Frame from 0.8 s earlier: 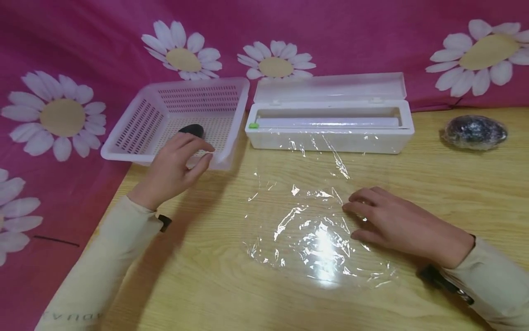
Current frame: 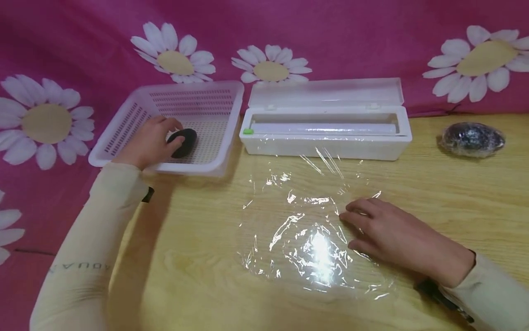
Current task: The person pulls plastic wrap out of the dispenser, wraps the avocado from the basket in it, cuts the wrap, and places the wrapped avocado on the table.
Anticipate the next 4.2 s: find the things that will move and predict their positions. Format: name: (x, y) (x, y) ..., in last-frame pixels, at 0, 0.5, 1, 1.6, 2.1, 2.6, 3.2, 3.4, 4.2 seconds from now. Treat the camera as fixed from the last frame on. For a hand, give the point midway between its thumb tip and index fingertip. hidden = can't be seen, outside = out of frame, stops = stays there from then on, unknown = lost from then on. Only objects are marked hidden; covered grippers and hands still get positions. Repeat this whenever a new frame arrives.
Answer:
dark green avocado: (183, 143) (184, 142) (187, 142) (179, 130) (181, 129) (190, 131) (204, 134) (211, 139) (264, 181)
left hand: (190, 136) (196, 141) (199, 142) (192, 129) (192, 128) (201, 129) (212, 134) (220, 139) (268, 183)

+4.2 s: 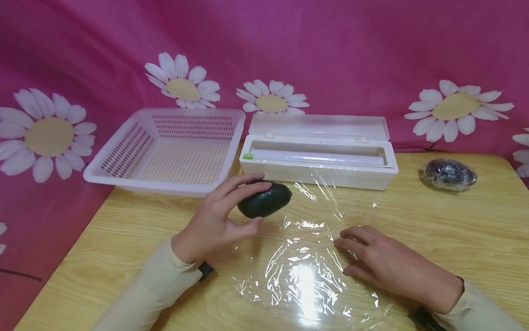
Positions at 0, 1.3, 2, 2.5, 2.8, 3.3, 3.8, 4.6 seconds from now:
dark green avocado: (264, 200) (298, 244) (298, 247) (296, 251) (290, 257) (288, 250) stops
clear plastic wrap sheet: (306, 252) (306, 252) (306, 252) (306, 252) (306, 252) (305, 246) (307, 240) (309, 235)
left hand: (269, 201) (305, 252) (304, 252) (301, 250) (295, 247) (254, 291) (244, 287) (255, 274)
right hand: (339, 251) (338, 250) (337, 249) (338, 250) (338, 250) (346, 298) (358, 303) (356, 292)

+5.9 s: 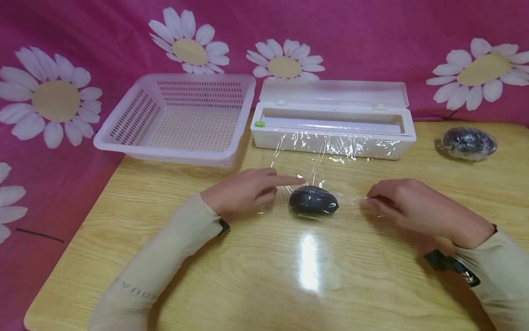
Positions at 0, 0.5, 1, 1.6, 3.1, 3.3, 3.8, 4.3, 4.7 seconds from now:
dark green avocado: (313, 201) (313, 201) (313, 201) (320, 186) (338, 191) (335, 188) (329, 185) (332, 187) (333, 186)
clear plastic wrap sheet: (320, 188) (321, 184) (325, 182) (319, 183) (323, 181) (323, 179) (330, 180) stops
left hand: (292, 185) (298, 181) (304, 189) (297, 184) (320, 185) (319, 189) (317, 186) stops
right hand: (367, 203) (359, 196) (347, 190) (323, 192) (322, 189) (323, 192) (353, 199) (364, 206) (370, 199)

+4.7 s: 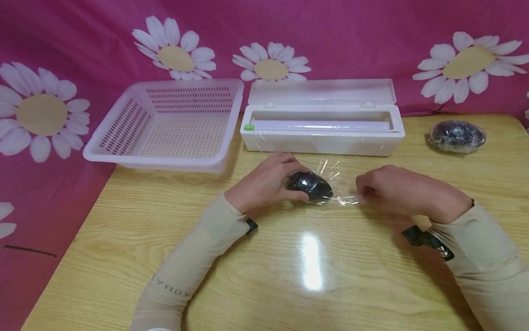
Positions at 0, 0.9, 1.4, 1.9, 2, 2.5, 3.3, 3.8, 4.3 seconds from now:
clear plastic wrap sheet: (322, 180) (313, 179) (311, 177) (309, 175) stops
right hand: (361, 197) (333, 169) (322, 172) (319, 177) (317, 180) (311, 183) (317, 182) stops

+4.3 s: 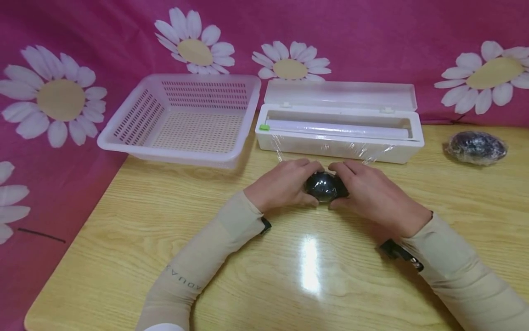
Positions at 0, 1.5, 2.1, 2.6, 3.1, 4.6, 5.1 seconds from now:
left hand: (322, 188) (321, 180) (320, 184) (320, 184) (318, 178) (308, 161) (305, 158)
right hand: (330, 187) (330, 183) (327, 188) (326, 187) (326, 187) (327, 186) (359, 155)

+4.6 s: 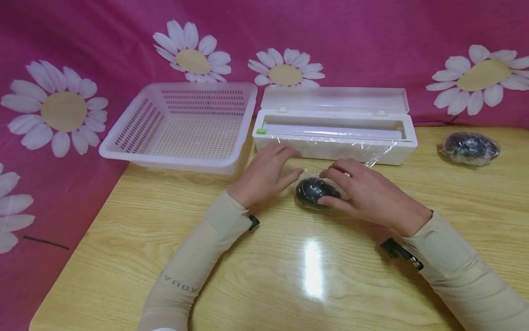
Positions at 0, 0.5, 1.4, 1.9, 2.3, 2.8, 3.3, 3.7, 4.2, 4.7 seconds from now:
green slide cutter tab: (261, 131) (261, 131) (261, 131) (261, 131) (261, 131) (264, 133) (263, 132) (267, 133) (279, 133) hidden
left hand: (304, 164) (301, 162) (291, 151) (272, 139) (262, 133) (267, 136) (268, 135) (271, 135) (283, 135) (289, 135)
right hand: (322, 189) (353, 158) (398, 148) (406, 147) (407, 149) stops

